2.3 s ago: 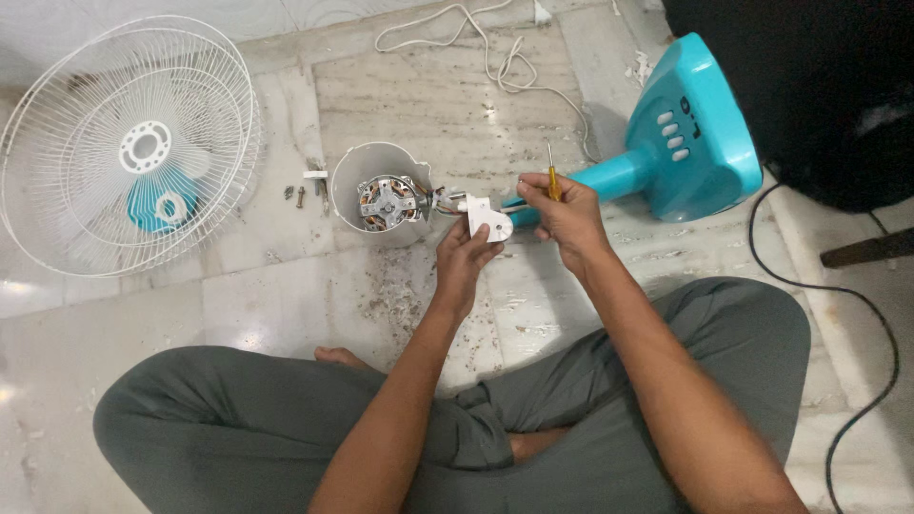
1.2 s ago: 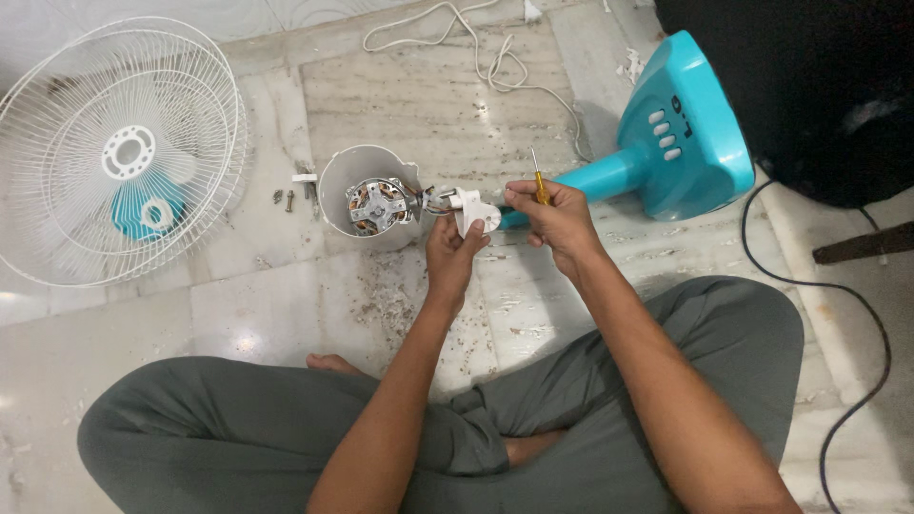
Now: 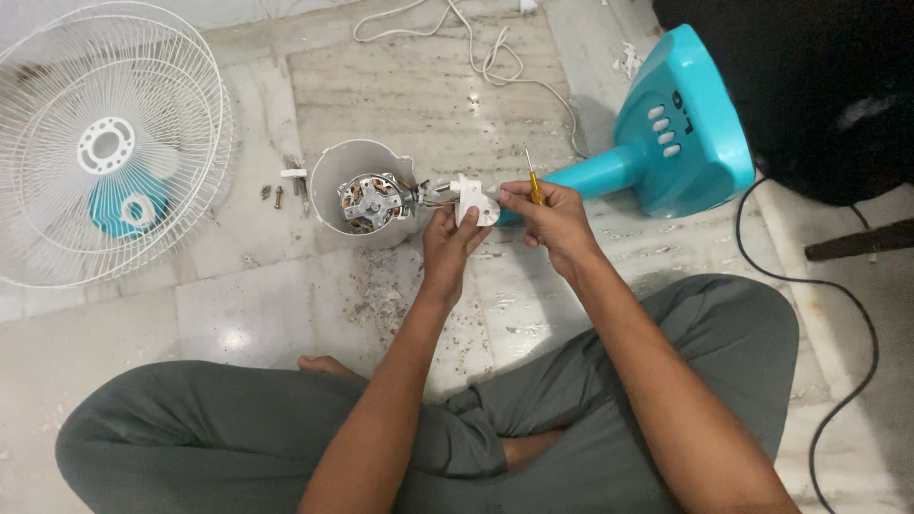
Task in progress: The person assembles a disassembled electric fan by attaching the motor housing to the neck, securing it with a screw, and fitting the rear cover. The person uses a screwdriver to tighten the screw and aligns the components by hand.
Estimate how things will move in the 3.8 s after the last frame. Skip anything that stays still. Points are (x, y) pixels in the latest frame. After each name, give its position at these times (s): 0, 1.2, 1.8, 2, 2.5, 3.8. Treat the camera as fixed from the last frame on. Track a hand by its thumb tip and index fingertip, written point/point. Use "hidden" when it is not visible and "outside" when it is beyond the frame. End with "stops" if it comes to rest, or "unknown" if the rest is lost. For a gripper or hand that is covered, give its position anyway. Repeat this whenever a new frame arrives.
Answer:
white plastic neck bracket: (476, 203) (450, 207) (439, 204) stops
yellow-handled screwdriver: (534, 183) (496, 187) (474, 191) (473, 192) (469, 189) (469, 198)
left hand: (472, 210)/(473, 200) (446, 214)/(440, 204) (445, 213)/(439, 201) (445, 213)/(439, 201) (448, 215)/(444, 204) (446, 238)/(429, 221)
right hand: (502, 198)/(503, 193) (469, 202)/(470, 190) (453, 200)/(454, 189) (451, 200)/(452, 188) (451, 198)/(453, 186) (447, 212)/(449, 191)

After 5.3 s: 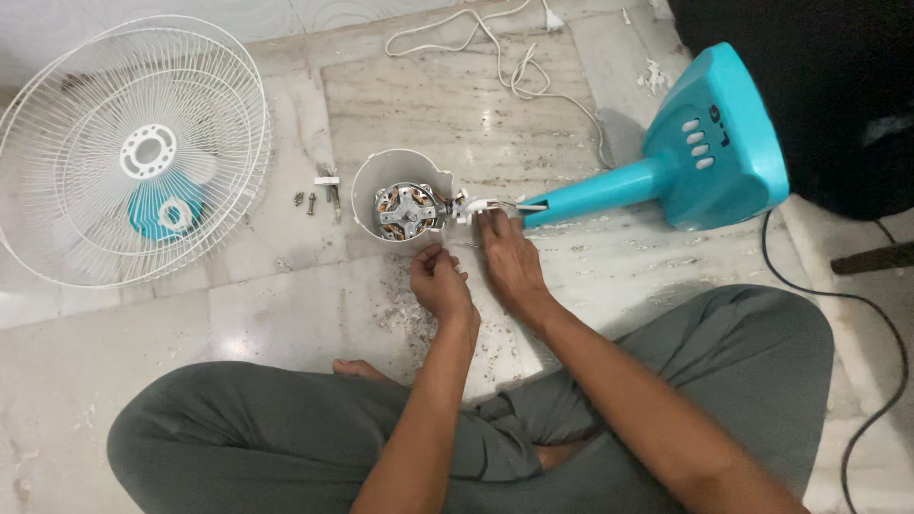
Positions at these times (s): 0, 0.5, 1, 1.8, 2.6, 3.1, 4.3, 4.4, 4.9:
white plastic neck bracket: (470, 208) (470, 208) (470, 208) (480, 203) (481, 205) (483, 216) (492, 210) (491, 211) (487, 218)
yellow-handled screwdriver: hidden hidden hidden (546, 209) (533, 210) (548, 204) (543, 199) (543, 199) (523, 211)
left hand: (444, 253)/(441, 249) (463, 249)/(464, 241) (466, 245)/(466, 230) (478, 227)/(473, 211) (485, 227)/(470, 216) (483, 231)/(482, 228) (484, 225)/(493, 253) (486, 227)/(495, 251) (481, 234)/(482, 232)
right hand: (491, 245)/(485, 211) (492, 246)/(474, 221) (488, 245)/(485, 235) (508, 212)/(512, 207) (497, 216)/(496, 208) (509, 197)/(506, 192) (511, 205)/(512, 202) (511, 205)/(512, 201) (499, 209)/(501, 200)

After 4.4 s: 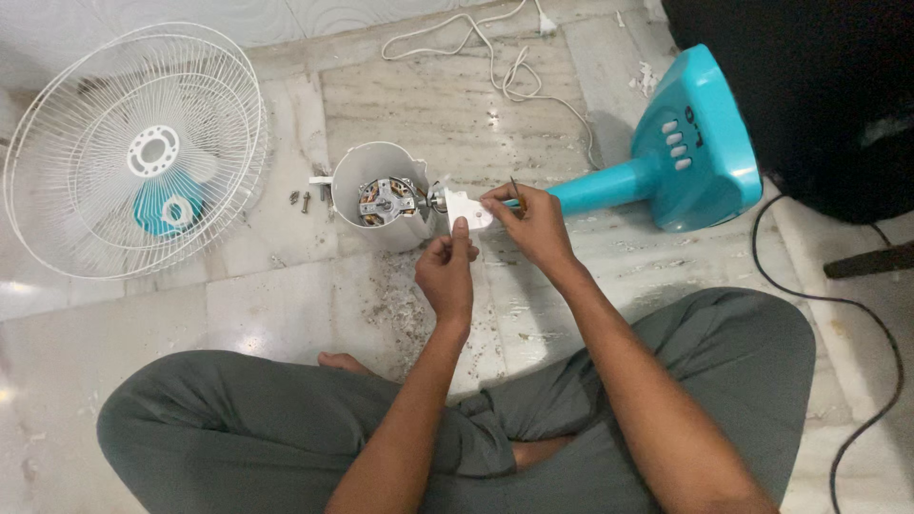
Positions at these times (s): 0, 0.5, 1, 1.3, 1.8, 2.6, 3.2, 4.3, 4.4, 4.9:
yellow-handled screwdriver: (517, 198) (496, 210) (497, 206) (498, 203) (499, 199) (530, 191) (555, 187) hidden hidden (552, 187)
left hand: (462, 226)/(473, 249) (461, 234)/(465, 233) (464, 228)/(453, 223) (464, 229)/(461, 221) (466, 231)/(463, 221) (466, 235)/(462, 228) (430, 233)/(425, 243) (471, 226)/(455, 216) (472, 225)/(455, 214) (463, 217)/(461, 212)
right hand: (486, 204)/(488, 200) (473, 208)/(476, 200) (471, 218)/(470, 212) (473, 215)/(474, 209) (470, 208)/(492, 179) (503, 186)/(498, 180) (540, 198)/(537, 183) (552, 220)/(551, 178) stops

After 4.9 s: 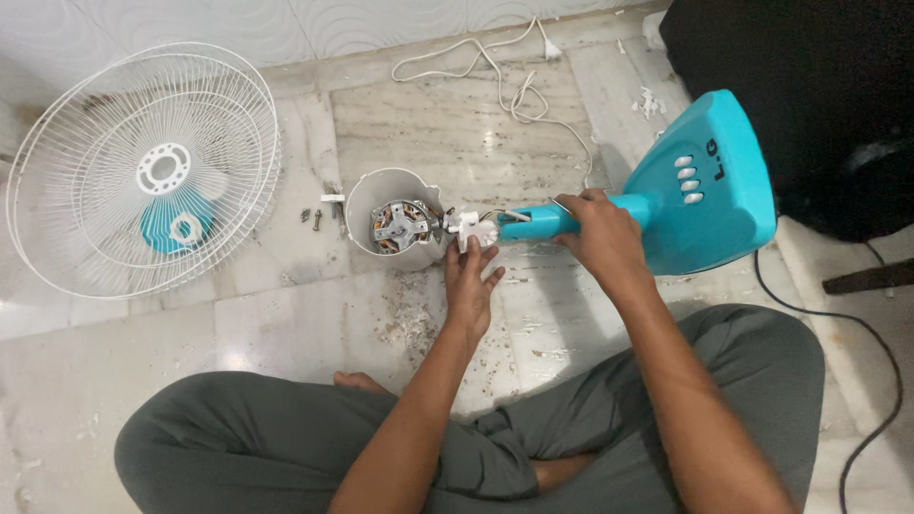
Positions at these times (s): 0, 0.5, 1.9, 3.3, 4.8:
teal fan base with neck: (665, 201) (659, 203) (670, 208) (651, 176) (647, 177)
yellow-handled screwdriver: (563, 210) (557, 210) (570, 207) (558, 209) (514, 235)
right hand: (558, 244)/(558, 201) (557, 250)/(551, 209) (564, 247)/(563, 203) (563, 230)/(553, 193) (517, 247)/(508, 221)

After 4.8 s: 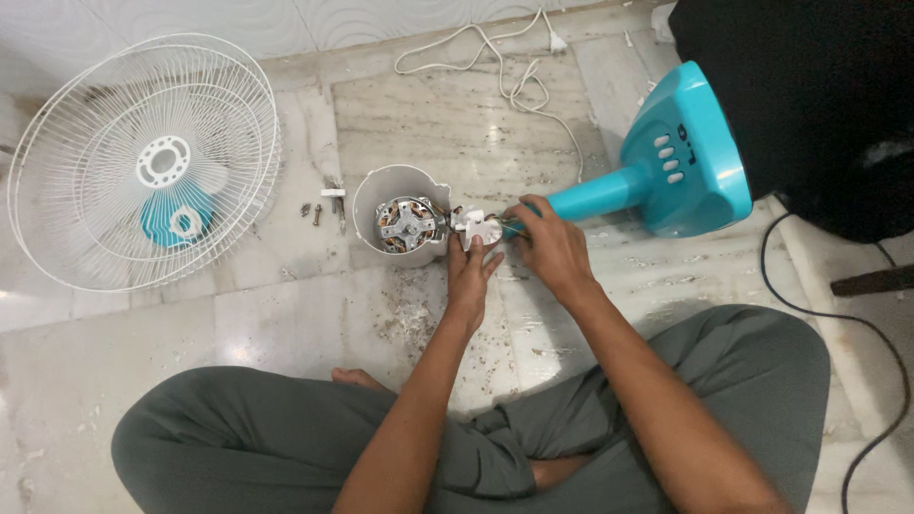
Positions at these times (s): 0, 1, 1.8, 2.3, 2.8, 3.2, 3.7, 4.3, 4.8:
teal fan base with neck: (651, 173) (649, 171) (637, 176) (631, 181) (622, 172) (617, 172) (628, 177) (628, 178) (613, 167)
white plastic neck bracket: (480, 227) (476, 228) (469, 224) (463, 219) stops
yellow-handled screwdriver: (516, 230) (516, 210) (497, 195) (490, 189) (505, 203) (499, 205) (500, 215) (497, 217) (548, 217)
right hand: (519, 243)/(510, 216) (512, 240)/(511, 206) (503, 241)/(503, 202) (493, 233)/(497, 203) (504, 238)/(482, 184) (507, 231)/(486, 200) (510, 237)/(499, 210) (506, 240)/(496, 209) (555, 239)/(547, 179)

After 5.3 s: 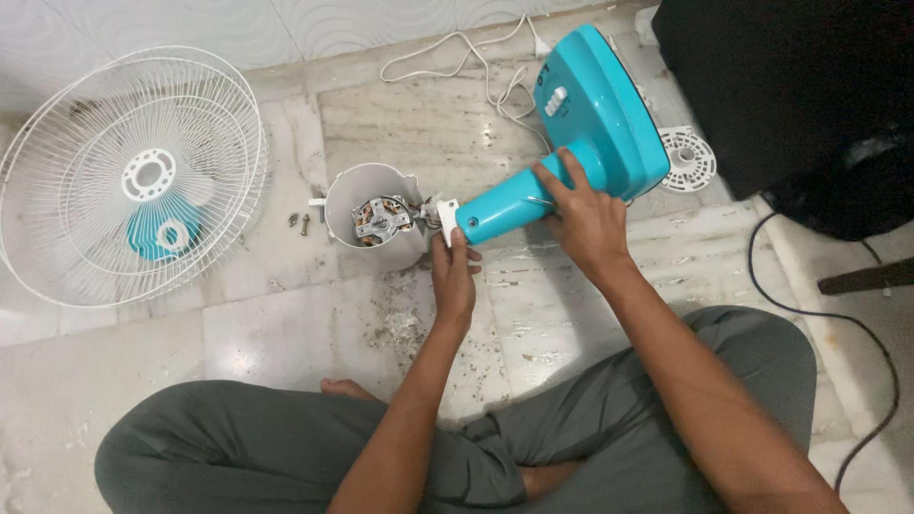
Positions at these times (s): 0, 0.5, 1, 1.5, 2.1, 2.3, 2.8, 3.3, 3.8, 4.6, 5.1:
teal fan base with neck: (577, 154) (592, 181) (595, 182) (600, 185) (598, 185) (603, 190) (614, 190) (605, 175) stops
white plastic neck bracket: (447, 218) (439, 216) (442, 216) (446, 217) (444, 219) (443, 219) (443, 217) (445, 215) (440, 211) (442, 195) (441, 199)
yellow-handled screwdriver: (544, 203) (549, 212) (550, 212) (552, 222) (551, 193) (547, 195) (533, 199) (529, 205) (531, 211) stops
left hand: (455, 232)/(463, 230) (447, 230)/(457, 223) (449, 229)/(458, 222) (454, 231)/(461, 223) (451, 234)/(457, 224) (451, 234)/(454, 219) (450, 235)/(447, 217) (458, 228)/(455, 212) (471, 238)/(453, 206) (449, 201)/(445, 176) (452, 202)/(460, 189)
right hand: (553, 221)/(536, 166) (544, 236)/(542, 182) (552, 237)/(546, 181) (555, 240)/(552, 185) (561, 238)/(541, 184) (555, 248)/(544, 186) (549, 232)/(540, 191) (546, 216)/(538, 182) (544, 205)/(540, 177) (547, 197)/(531, 162) (541, 207)/(531, 167)

